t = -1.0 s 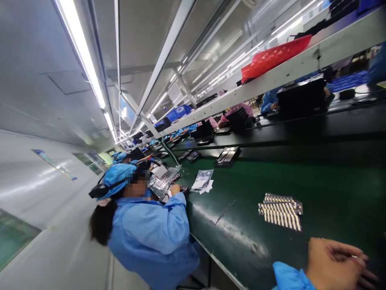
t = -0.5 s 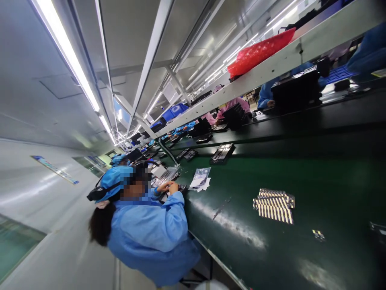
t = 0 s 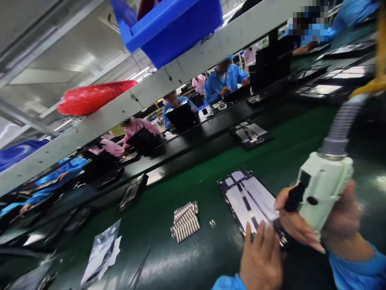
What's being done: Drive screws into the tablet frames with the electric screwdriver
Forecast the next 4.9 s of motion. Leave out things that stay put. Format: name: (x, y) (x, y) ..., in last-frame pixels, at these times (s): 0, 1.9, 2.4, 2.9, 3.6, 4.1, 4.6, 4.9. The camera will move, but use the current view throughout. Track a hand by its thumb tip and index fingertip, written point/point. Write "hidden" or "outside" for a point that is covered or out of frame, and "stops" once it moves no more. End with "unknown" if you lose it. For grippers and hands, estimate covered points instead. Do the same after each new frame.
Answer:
white electric screwdriver: (320, 193) hidden hidden (339, 155) (310, 161) (312, 167) outside (265, 191)
black and silver tablet frame: (250, 205) (181, 165) stops
black and silver tablet frame: (250, 133) (240, 131) hidden hidden (273, 242) stops
left hand: (284, 254)/(280, 238) (226, 143)/(224, 139) unknown

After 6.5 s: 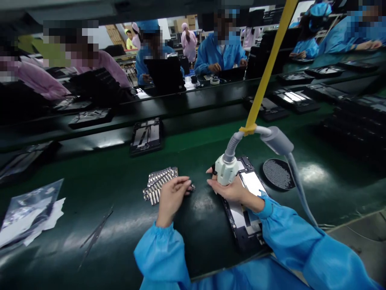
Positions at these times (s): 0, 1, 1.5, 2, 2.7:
white electric screwdriver: (226, 170) (306, 146) (300, 147) (294, 148) (314, 145)
left hand: (196, 181)/(193, 179) (203, 192)/(195, 194) unknown
right hand: (208, 180)/(208, 173) (279, 156)/(277, 151) (276, 154)/(277, 148) (272, 155)/(274, 151) (271, 155)/(271, 145)

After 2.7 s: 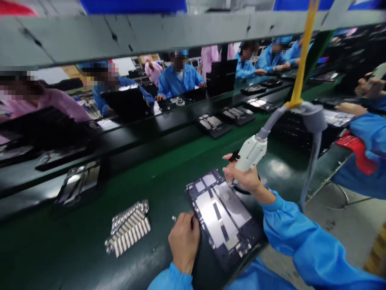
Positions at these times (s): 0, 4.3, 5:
white electric screwdriver: (251, 154) (236, 171) (253, 153)
black and silver tablet frame: (214, 125) (198, 169) (213, 200)
left hand: (193, 218)/(195, 217) (185, 191)/(191, 171) (226, 240)/(227, 221)
right hand: (223, 170)/(223, 160) (225, 181)/(221, 175) (235, 164)/(238, 158)

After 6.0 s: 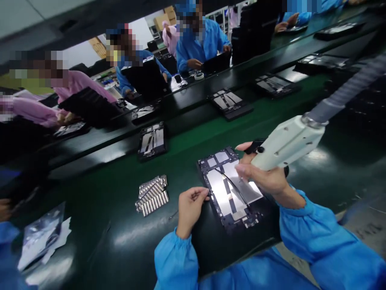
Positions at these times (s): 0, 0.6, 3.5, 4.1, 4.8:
white electric screwdriver: (286, 145) (208, 152) (266, 140) (219, 153) (211, 150)
small metal bracket: (207, 194) (206, 181) hidden hidden hidden
left hand: (208, 189)/(208, 191) (208, 181)/(203, 182) (190, 204)/(188, 200) (197, 204)/(197, 204) (187, 202)/(190, 197)
right hand: (237, 165)/(240, 148) (188, 172)/(190, 162) (249, 153)/(251, 145) (203, 170)/(205, 161) (192, 167)/(194, 160)

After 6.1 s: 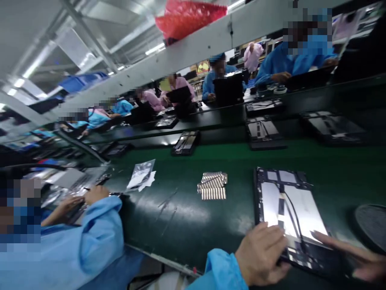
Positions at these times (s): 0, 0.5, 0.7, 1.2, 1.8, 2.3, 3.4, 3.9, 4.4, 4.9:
white electric screwdriver: (332, 198) (373, 230) (303, 202) (278, 197) (314, 196) (361, 195) outside outside (301, 165) (282, 165)
black and silver tablet frame: (291, 217) (251, 184) (221, 153) (196, 141) stops
black and silver tablet frame: (264, 131) (264, 131) (264, 131) (264, 131) (236, 132) (257, 184) (295, 218) stops
left hand: (290, 268)/(289, 245) (222, 205)/(236, 191) (211, 166)/(216, 156) (230, 154)/(234, 146) (244, 142)/(244, 138) (258, 206)/(272, 189) (277, 233)/(292, 228) (266, 206)/(261, 206) (269, 193)/(264, 193) (269, 195)/(260, 191)

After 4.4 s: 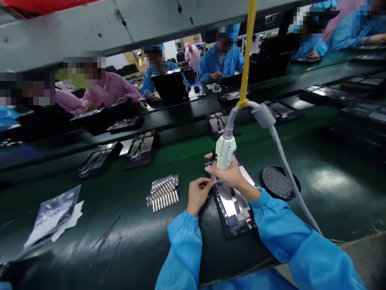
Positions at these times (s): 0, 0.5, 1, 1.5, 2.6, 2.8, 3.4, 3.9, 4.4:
white electric screwdriver: (226, 152) (215, 156) (218, 154) (218, 154) (220, 148) (219, 147) (217, 146) (217, 144) (224, 143)
left hand: (214, 182)/(212, 183) (215, 183)/(208, 182) (215, 182)/(211, 182) (214, 183)/(209, 182) (213, 187)/(212, 183) (212, 187)/(211, 184) (213, 184)/(210, 187) (205, 182)/(204, 185) (216, 180)/(211, 184)
right hand: (205, 168)/(206, 159) (197, 171)/(199, 166) (199, 169)/(201, 159) (200, 168)/(201, 160) (205, 159)/(206, 155) (206, 160)/(212, 161) (206, 158)/(205, 152) (208, 156)/(207, 151) (210, 155)/(210, 151)

